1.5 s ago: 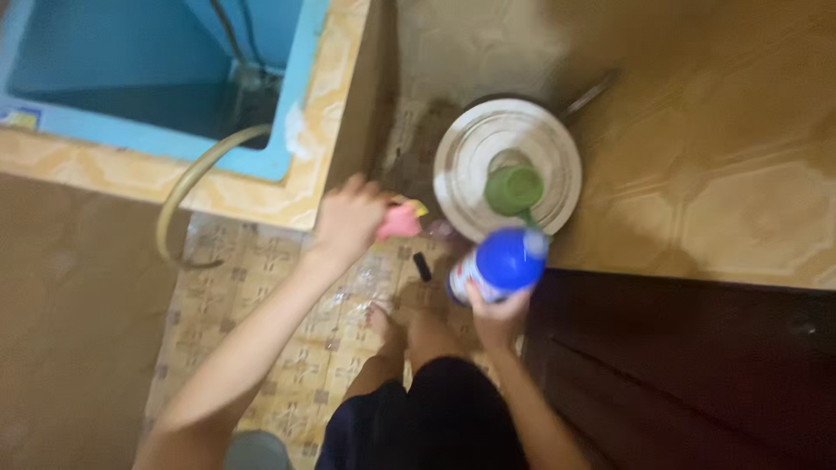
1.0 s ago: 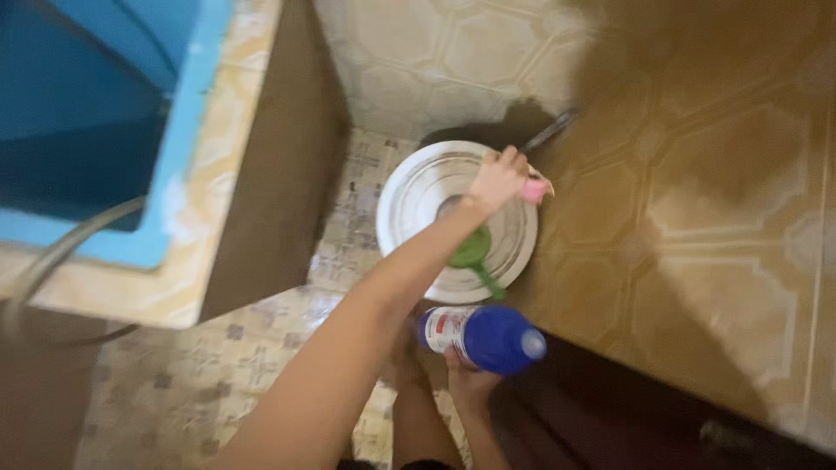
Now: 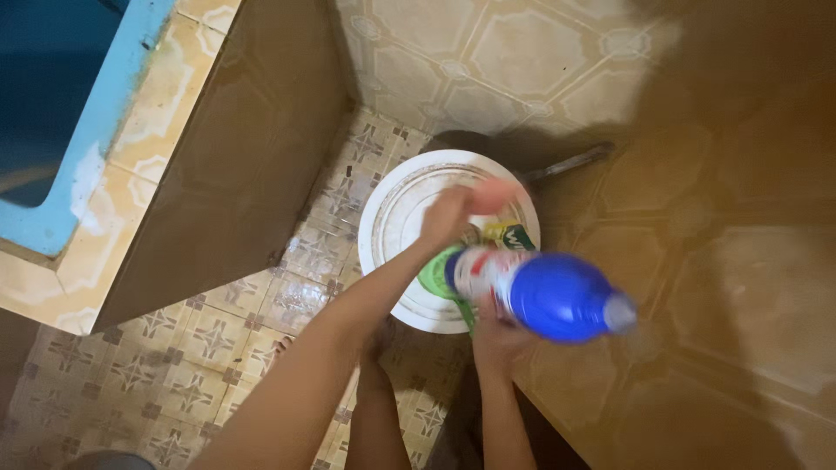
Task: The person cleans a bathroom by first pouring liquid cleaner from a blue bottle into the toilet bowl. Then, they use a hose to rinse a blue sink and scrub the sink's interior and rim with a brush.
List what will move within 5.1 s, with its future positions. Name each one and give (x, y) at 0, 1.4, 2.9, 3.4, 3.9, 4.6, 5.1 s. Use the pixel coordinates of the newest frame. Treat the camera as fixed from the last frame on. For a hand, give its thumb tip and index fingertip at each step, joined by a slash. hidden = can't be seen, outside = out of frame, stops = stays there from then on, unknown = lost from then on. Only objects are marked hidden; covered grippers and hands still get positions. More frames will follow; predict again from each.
blue cleaner bottle: (529, 290) outside outside outside outside outside (45, 102)
left hand: (469, 217)/(471, 202) (70, 371)/(102, 350) outside outside outside outside (18, 268)/(18, 247)
right hand: (486, 294)/(531, 281) outside outside outside unknown

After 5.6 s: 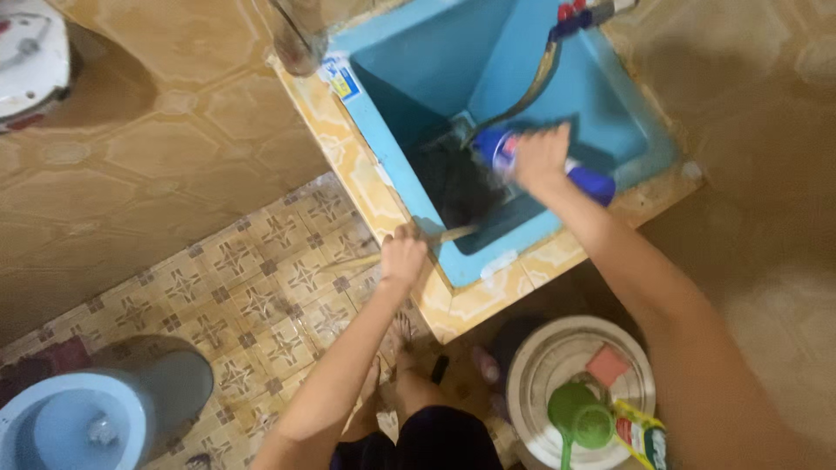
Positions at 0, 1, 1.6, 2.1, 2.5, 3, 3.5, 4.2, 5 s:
blue cleaner bottle: (542, 164) (593, 244) (442, 118) (516, 195) (534, 142) (530, 162) (542, 173) (563, 178) (524, 384)
left hand: (414, 250)/(415, 244) (496, 246)/(497, 239) (413, 178)/(413, 182) (443, 258)/(442, 255) (454, 267)/(450, 266) (467, 283)/(462, 279) (472, 286)/(466, 281) (461, 282)/(460, 278) (458, 352)/(453, 344)
right hand: (510, 177)/(533, 148) (558, 232)/(596, 216) (416, 141)/(445, 109) (478, 221)/(486, 177) (515, 116)/(548, 130) (502, 145)/(539, 134) (516, 156)/(550, 146) (547, 153)/(569, 171) (513, 362)/(547, 367)

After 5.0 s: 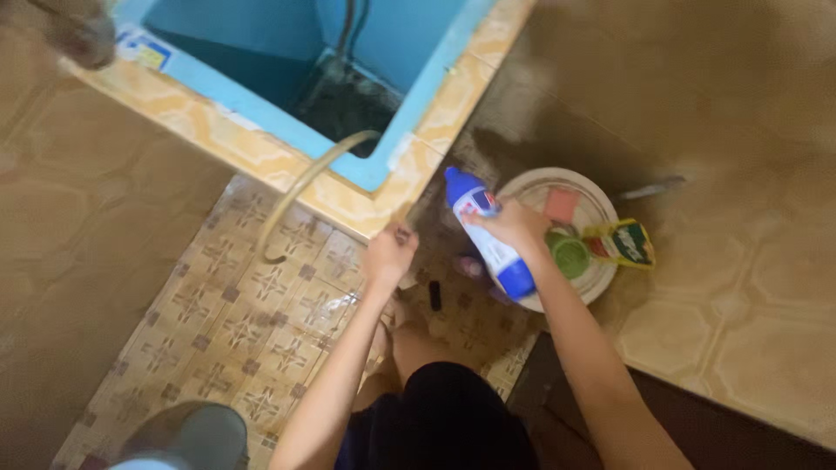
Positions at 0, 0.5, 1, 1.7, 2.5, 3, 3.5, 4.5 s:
blue cleaner bottle: (487, 232) (595, 130) (736, 161) (508, 248) (428, 330) (379, 305) (388, 307) (250, 294)
yellow bottle cap: hidden hidden hidden (503, 292) (414, 349) (373, 351) (335, 354) (317, 401)
left hand: (414, 234)/(409, 233) (491, 245)/(483, 238) (656, 189)/(652, 188) (521, 265)/(511, 271) (410, 320)/(424, 322) (362, 313)/(373, 322) (324, 336)/(332, 329) (299, 385)/(308, 369)
right hand: (465, 216)/(502, 210) (586, 108)/(612, 121) (734, 133)/(744, 151) (494, 241)/(513, 227) (406, 326)/(430, 299) (347, 293)/(380, 271) (356, 293)/(391, 275) (213, 290)/(248, 255)

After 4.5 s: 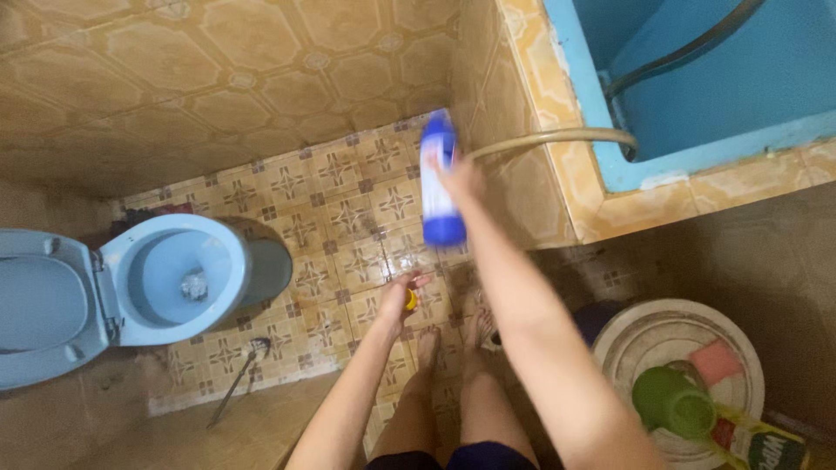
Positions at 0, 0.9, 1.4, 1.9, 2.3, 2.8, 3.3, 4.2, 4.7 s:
blue cleaner bottle: (441, 180) (433, 193) (457, 191) (468, 187) (481, 195) (500, 208) (478, 217) (647, 351) (682, 374)
yellow bottle cap: (410, 300) (346, 176) (430, 146) (481, 147) (507, 164) (543, 185) (556, 256) (818, 425) (778, 405)
left hand: (411, 276)/(422, 272) (343, 165)/(326, 157) (441, 151)/(431, 119) (487, 156)/(492, 114) (511, 171)/(503, 140) (496, 164)/(478, 84) (565, 234)/(529, 211) (763, 318)/(746, 300) (602, 164)/(603, 142)
right hand: (430, 154)/(462, 153) (423, 206)/(451, 173) (451, 224)/(488, 180) (468, 232)/(521, 195) (481, 251)/(542, 218) (497, 267)/(563, 238) (499, 280)/(572, 245) (719, 398)/(781, 386) (731, 378)/(792, 407)

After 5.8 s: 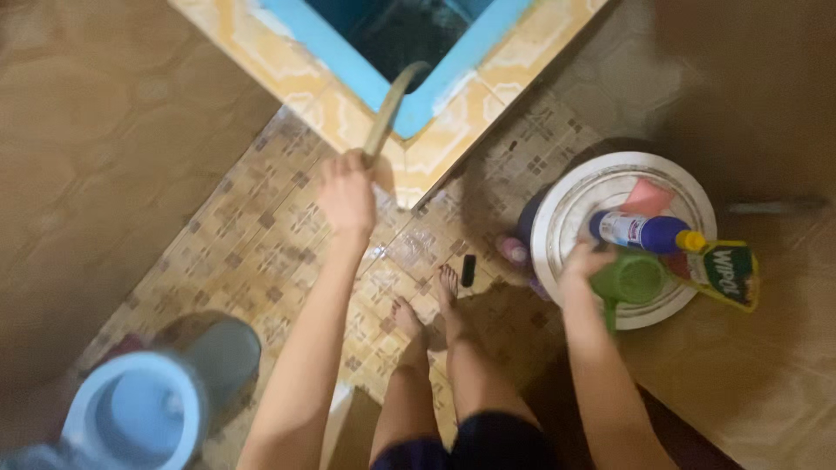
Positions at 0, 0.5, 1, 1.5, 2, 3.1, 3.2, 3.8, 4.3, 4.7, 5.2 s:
beige rubber hose: (383, 125) (361, 234) (371, 191) (380, 147) (378, 153) (277, 107) (294, 68) outside (371, 2) (422, 117) (348, 216)
black scrub brush: (468, 270) (468, 270) (460, 252) (530, 241) (429, 175) (438, 174) stops
left hand: (367, 172)/(354, 158) (373, 146)/(366, 146) unknown
right hand: (566, 228)/(602, 232) (454, 265)/(468, 254) (452, 266)/(467, 259) (529, 243)/(527, 239) (438, 194)/(440, 160) outside outside outside outside outside (244, 73)/(244, 77)

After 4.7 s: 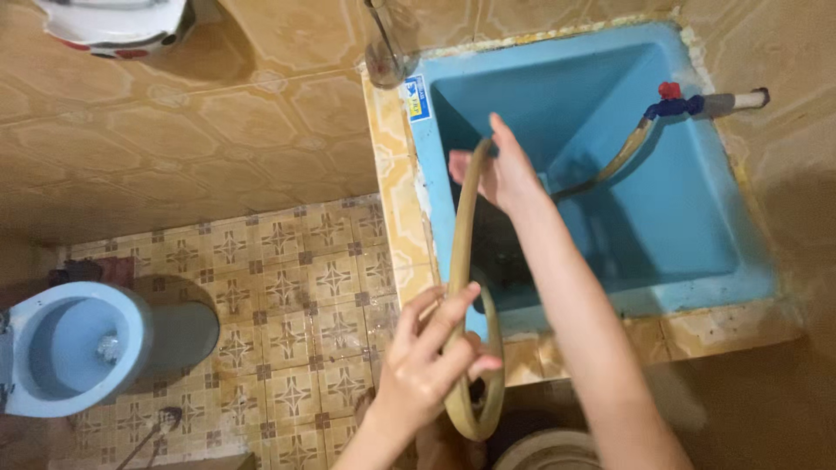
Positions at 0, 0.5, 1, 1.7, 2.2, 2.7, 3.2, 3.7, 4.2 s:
beige rubber hose: (457, 339) (341, 367) (351, 376) (408, 336) (510, 269) (530, 447) (506, 457) (514, 462) outside
left hand: (502, 359)/(459, 346) (391, 455)/(365, 429) (364, 464)/(348, 430) (421, 464)/(397, 425) (513, 395)/(487, 358) outside/(567, 454) outside outside/(538, 466) outside
right hand: (490, 126)/(464, 152) (360, 190)/(360, 189) (430, 220)/(445, 215) (490, 121)/(504, 101) (627, 67)/(609, 86) (758, 293)/(736, 299) (623, 254)/(618, 273) (540, 249)/(549, 264) (602, 253)/(611, 269)

